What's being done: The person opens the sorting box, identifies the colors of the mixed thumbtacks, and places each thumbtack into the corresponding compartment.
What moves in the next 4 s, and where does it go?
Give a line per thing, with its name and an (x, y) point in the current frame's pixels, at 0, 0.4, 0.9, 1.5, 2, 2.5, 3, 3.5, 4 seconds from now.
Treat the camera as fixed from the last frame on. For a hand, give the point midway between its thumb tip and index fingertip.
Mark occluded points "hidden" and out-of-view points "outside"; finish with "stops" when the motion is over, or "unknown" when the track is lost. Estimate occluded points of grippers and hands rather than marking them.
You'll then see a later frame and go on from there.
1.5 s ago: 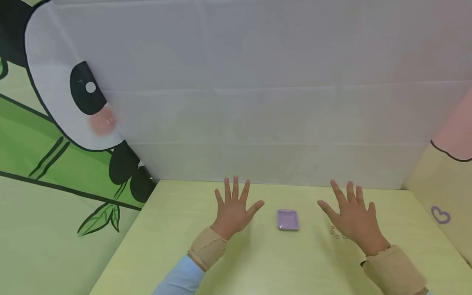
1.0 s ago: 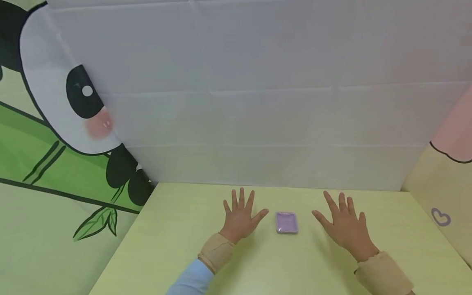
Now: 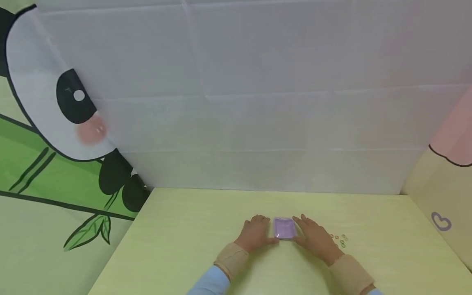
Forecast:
right hand: (287, 227) (282, 229) (281, 230) (282, 228) (283, 221) (282, 207) (282, 203) (323, 212) (336, 234)

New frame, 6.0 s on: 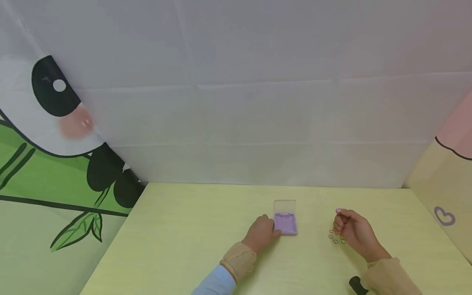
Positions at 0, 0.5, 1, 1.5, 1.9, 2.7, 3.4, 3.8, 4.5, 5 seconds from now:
pale pink thumbtack: (339, 211) (322, 211) (308, 213) (293, 214) (281, 215) (277, 217) stops
right hand: (332, 213) (318, 214) (302, 212) (286, 213) (277, 216) stops

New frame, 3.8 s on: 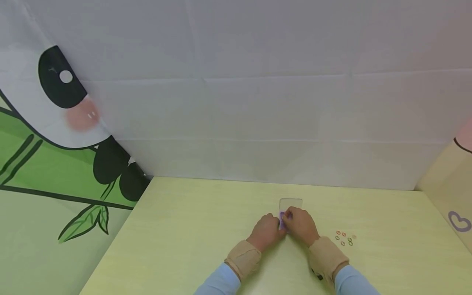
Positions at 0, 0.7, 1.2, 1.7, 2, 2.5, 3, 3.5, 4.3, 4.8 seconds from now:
right hand: (277, 216) (278, 217) (280, 215) (301, 214) (319, 218) (346, 227) (351, 234) stops

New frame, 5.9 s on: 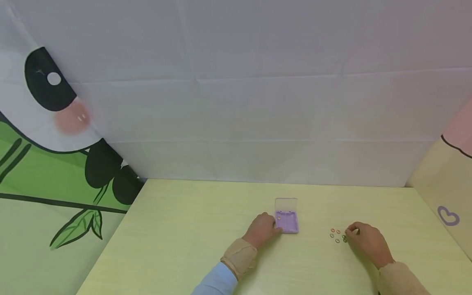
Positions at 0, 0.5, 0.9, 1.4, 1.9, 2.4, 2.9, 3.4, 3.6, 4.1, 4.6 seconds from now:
yellow thumbtack: (346, 232) (347, 231) (347, 228) (341, 223) (340, 216) (341, 207) (340, 201) (330, 200) (327, 200) (317, 205) (306, 212)
left hand: (269, 230) (269, 230) (269, 229) (269, 229) (271, 227) (271, 223) (272, 220) (272, 220) (272, 220) (272, 224) (270, 229)
right hand: (340, 231) (342, 230) (344, 225) (335, 220) (333, 214) (334, 208) (333, 203) (324, 202) (321, 202) (310, 207) (300, 213)

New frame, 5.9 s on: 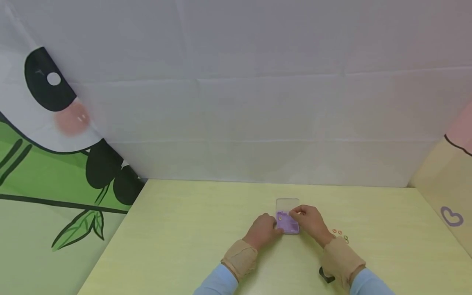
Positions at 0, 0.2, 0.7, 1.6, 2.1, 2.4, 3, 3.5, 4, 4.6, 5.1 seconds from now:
yellow thumbtack: (288, 213) (288, 211) (287, 209) (287, 204) (287, 203) (287, 204) (284, 223) stops
left hand: (271, 230) (271, 229) (274, 223) (276, 215) (276, 214) (276, 215) (275, 221) (272, 232) (269, 243) (270, 241) (271, 236)
right hand: (284, 213) (283, 212) (283, 208) (281, 201) (281, 201) (282, 201) (290, 204) (309, 219) (327, 241) (343, 249) (343, 243)

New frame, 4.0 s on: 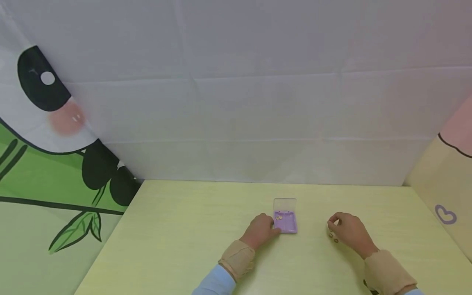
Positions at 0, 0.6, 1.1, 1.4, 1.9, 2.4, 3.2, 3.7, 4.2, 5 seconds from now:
green thumbtack: (341, 201) (341, 201) (341, 201) (344, 217) (343, 209) (344, 213) (346, 216) (331, 218) (315, 212) (304, 214)
left hand: (268, 230) (269, 228) (270, 224) (271, 220) (271, 218) (270, 225) (268, 231) (268, 230) (269, 227) (270, 227)
right hand: (322, 223) (336, 230) (336, 225) (335, 221) (335, 215) (335, 214) (338, 217) (325, 220) (305, 214) (295, 215)

